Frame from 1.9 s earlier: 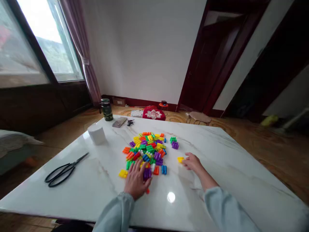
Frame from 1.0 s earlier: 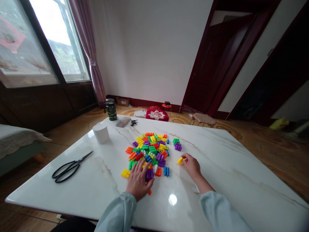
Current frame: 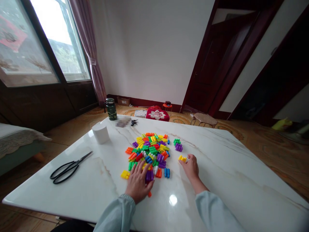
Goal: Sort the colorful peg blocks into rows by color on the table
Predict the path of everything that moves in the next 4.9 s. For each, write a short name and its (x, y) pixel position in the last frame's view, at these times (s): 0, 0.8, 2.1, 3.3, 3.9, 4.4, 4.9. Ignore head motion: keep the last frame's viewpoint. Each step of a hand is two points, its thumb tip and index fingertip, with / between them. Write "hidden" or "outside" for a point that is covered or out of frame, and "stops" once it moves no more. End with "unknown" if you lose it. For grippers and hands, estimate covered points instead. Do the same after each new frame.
yellow peg block: (182, 159) (180, 152) stops
yellow peg block: hidden hidden (162, 145) (168, 155) (183, 169) (181, 158) (179, 154)
right hand: (181, 159)/(187, 155) (178, 153)/(182, 150) (163, 145)/(162, 145) (170, 153)/(171, 154) (187, 162)/(189, 164) (181, 159)/(183, 156) (180, 156)/(182, 154)

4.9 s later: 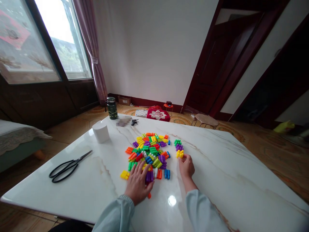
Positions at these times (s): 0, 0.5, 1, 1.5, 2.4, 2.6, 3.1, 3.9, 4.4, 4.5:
lime green peg block: (157, 163) (157, 163) (157, 163) (157, 163) (156, 162) (155, 163) (183, 169) (181, 173) (180, 163) (181, 160)
right hand: (180, 158)/(183, 155) (179, 157)/(183, 153) (178, 156)/(184, 153) (176, 159)/(187, 153) (158, 167)/(156, 155) (158, 167)/(153, 157) (185, 174)/(182, 166) (182, 177)/(178, 168) (180, 166)/(181, 161) (179, 163)/(182, 159)

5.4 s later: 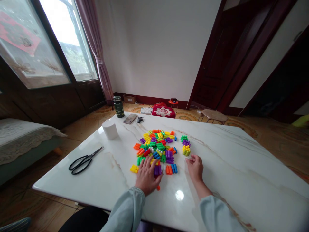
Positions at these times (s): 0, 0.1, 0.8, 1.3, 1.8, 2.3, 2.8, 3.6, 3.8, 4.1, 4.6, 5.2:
left hand: (160, 174)/(159, 160) (160, 174)/(158, 160) (158, 161)/(158, 153) (164, 139)/(161, 137) (165, 141)/(167, 138) (159, 161)/(163, 153) (154, 163)/(161, 159) (154, 147)/(155, 140) (156, 151)/(159, 138) (157, 152)/(167, 144) (159, 157)/(163, 155) (166, 146)/(163, 146)
right hand: (187, 157)/(190, 155) (183, 162)/(183, 159) (181, 163)/(178, 159) stops

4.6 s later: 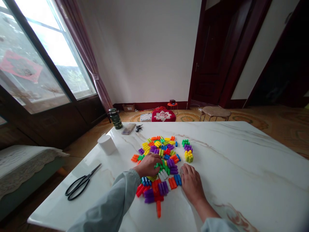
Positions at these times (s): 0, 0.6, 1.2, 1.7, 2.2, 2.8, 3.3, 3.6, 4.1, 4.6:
blue peg block: hidden hidden hidden hidden hidden (173, 193) (178, 213) (197, 180) (199, 180) (200, 157)
small orange peg block: hidden hidden hidden hidden hidden (164, 199) (167, 215) (162, 176) hidden hidden
left hand: (159, 168)/(163, 166) (166, 155)/(163, 155) (169, 156)/(169, 147) (164, 153)/(167, 146) (164, 147)/(166, 144) (168, 194)/(163, 188) (176, 222)/(172, 214) (167, 180)/(165, 175) (164, 192)/(161, 176) (164, 190)/(161, 175)
right hand: (184, 173)/(181, 168) (184, 173)/(181, 168) (184, 174)/(180, 168) (185, 174)/(180, 168) (184, 173)/(180, 168) (187, 178)/(181, 176) (175, 213)/(175, 211) (196, 183)/(196, 180) (201, 182)/(199, 178) (204, 160)/(202, 156)

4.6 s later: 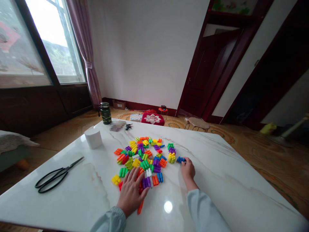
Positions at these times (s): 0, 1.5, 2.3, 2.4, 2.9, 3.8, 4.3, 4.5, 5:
blue peg block: (181, 160) (174, 162) stops
blue peg block: (160, 177) (160, 177) (160, 177) (160, 177) (160, 178) (176, 169) (177, 166) stops
right hand: (184, 162)/(183, 159) (163, 171)/(161, 170) (146, 184)/(146, 174) (146, 183)/(146, 173) (164, 176)/(164, 171) (176, 167)/(174, 166) (176, 167)/(177, 165) (177, 167)/(178, 165) (165, 175)/(166, 178)

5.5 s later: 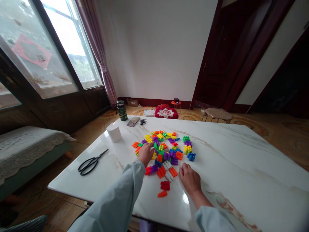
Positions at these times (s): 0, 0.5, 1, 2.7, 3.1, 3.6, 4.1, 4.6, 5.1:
white peg block: (167, 165) (167, 165) (167, 165) hidden hidden (172, 172) (170, 169) (169, 168) (191, 161)
left hand: (154, 149)/(155, 146) (156, 154)/(159, 148) (158, 152)/(162, 145) (184, 156)/(183, 161) (179, 152)/(180, 150) (163, 170)/(164, 162) (164, 177)/(165, 164) (164, 176)/(165, 165) (163, 174)/(164, 165)
right hand: (182, 168)/(182, 170) (182, 168)/(182, 169) (182, 168)/(182, 170) (178, 170)/(175, 165) (178, 170)/(175, 167) (179, 170)/(176, 167) (179, 172)/(175, 166) (173, 176)/(166, 167) (192, 164)/(191, 161)

